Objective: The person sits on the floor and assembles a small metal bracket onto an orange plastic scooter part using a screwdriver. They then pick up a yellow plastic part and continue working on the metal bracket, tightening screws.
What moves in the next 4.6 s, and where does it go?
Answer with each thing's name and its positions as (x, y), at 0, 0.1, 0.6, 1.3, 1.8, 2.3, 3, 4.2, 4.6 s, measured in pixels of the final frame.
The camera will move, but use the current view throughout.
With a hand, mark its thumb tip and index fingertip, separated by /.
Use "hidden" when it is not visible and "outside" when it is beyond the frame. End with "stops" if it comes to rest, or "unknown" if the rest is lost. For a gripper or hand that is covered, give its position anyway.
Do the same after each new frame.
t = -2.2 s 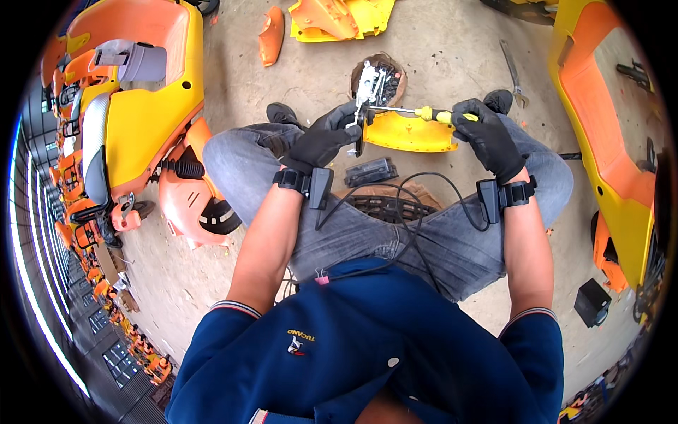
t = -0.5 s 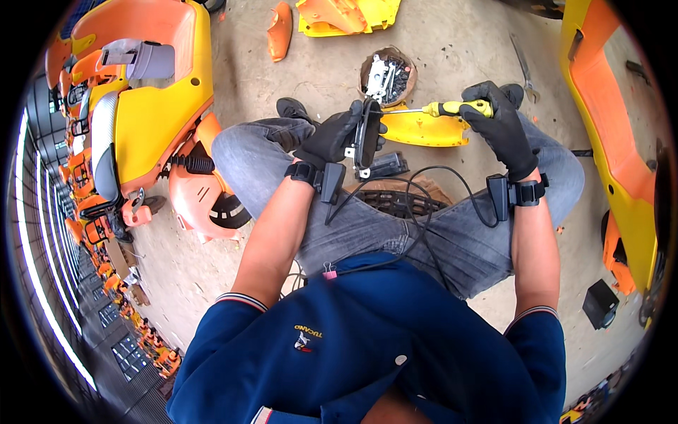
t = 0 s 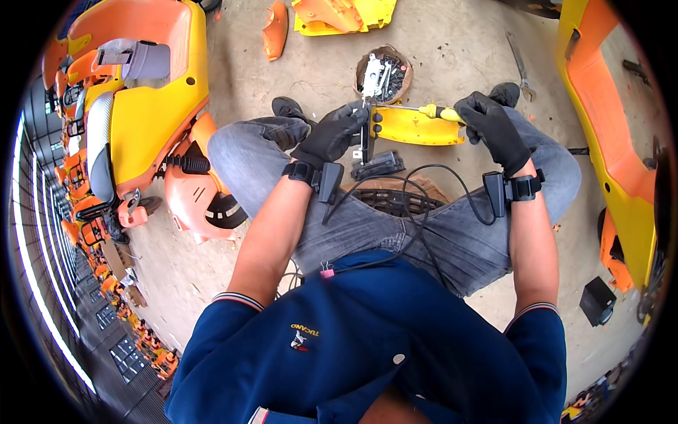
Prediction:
right hand: (461, 107)/(460, 115) (459, 111)/(458, 111) (466, 100)/(462, 114) (467, 102)/(462, 110) (464, 98)/(461, 108) (463, 102)/(462, 98) (463, 101)/(460, 107) (464, 98)/(463, 104) (470, 96)/(462, 99)

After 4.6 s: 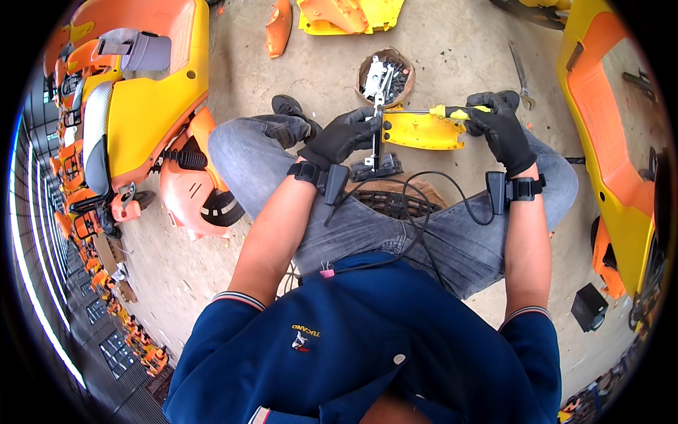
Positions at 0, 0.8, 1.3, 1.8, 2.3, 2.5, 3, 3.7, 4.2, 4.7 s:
left hand: (375, 119)/(385, 116) (370, 117)/(384, 114) (366, 111)/(385, 114) (364, 109)/(384, 113) unknown

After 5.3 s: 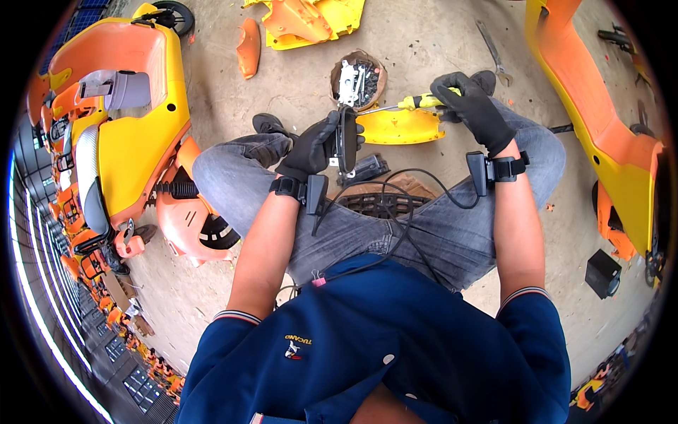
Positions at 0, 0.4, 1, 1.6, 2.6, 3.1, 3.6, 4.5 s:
yellow and black screwdriver: (409, 103) (409, 101) (409, 103) (423, 107) (417, 136) (419, 138) (424, 122) (417, 87)
black part with metal bracket: (345, 139) (343, 138) (343, 138) (343, 137) (364, 135) (366, 139) (357, 135) (348, 130)
left hand: (330, 112)/(354, 116) (326, 111)/(353, 115) (323, 110)/(352, 115) (326, 113)/(353, 116) (357, 124)/(374, 115) (359, 125)/(377, 118) (346, 111)/(367, 110) (337, 112)/(348, 96)
right hand: (440, 88)/(436, 89) (444, 88)/(439, 87) (439, 90)/(435, 90) (446, 91)/(442, 84) (388, 122)/(386, 122) (392, 129)/(393, 128) (409, 117)/(407, 109) (460, 70)/(451, 68)

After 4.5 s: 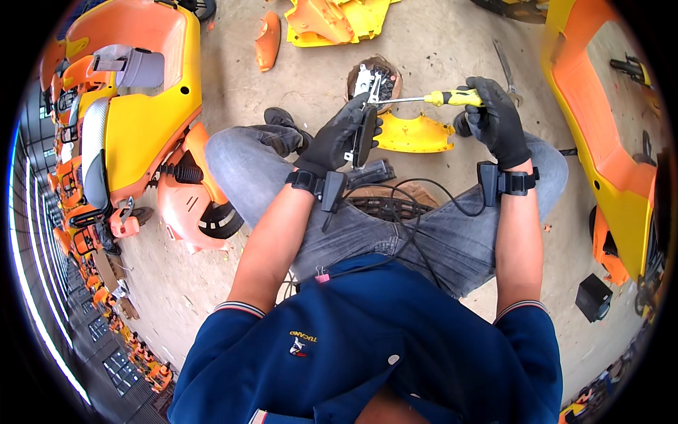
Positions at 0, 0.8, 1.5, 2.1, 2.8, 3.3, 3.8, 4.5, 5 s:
yellow and black screwdriver: (435, 98) (423, 98) (423, 102) (417, 108) (417, 107) stops
right hand: (479, 86)/(469, 83) (460, 95)/(454, 88) (457, 92)/(451, 103) (449, 110)/(446, 110) (450, 109)/(445, 109) (451, 108)/(447, 107) (451, 108)/(446, 107) (452, 97)/(445, 102) (454, 94)/(447, 96)

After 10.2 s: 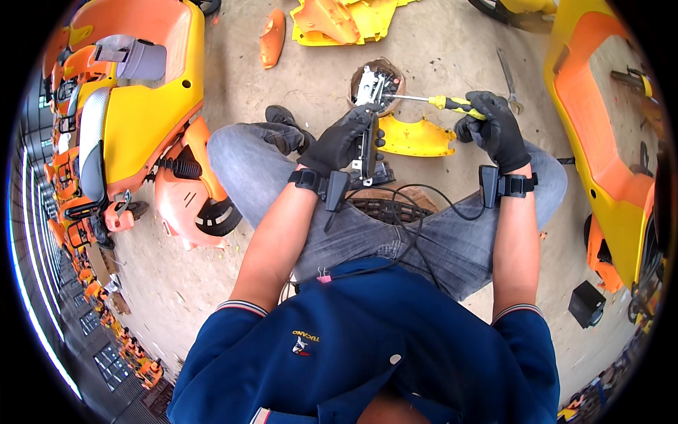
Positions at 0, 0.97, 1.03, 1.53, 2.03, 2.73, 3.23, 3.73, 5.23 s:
yellow and black screwdriver: (439, 102) (434, 109) (433, 109) (430, 111) (428, 117) (422, 120) (423, 115) (419, 122) (420, 115)
black part with metal bracket: (369, 145) (372, 136) (371, 136) (371, 133) (365, 127) (362, 127) (361, 126) stops
left hand: (361, 119)/(374, 109) (360, 113)/(372, 98) (360, 112)/(372, 98) (359, 111)/(371, 98) (360, 111)/(366, 92) (356, 109)/(364, 93) stops
right hand: (475, 103)/(468, 102) (475, 104)/(461, 103) (473, 105)/(460, 104) (468, 110)/(457, 110) (466, 107)/(457, 127) (455, 120)/(450, 135) (450, 120)/(448, 113) (448, 130)/(442, 130) (452, 118)/(449, 113)

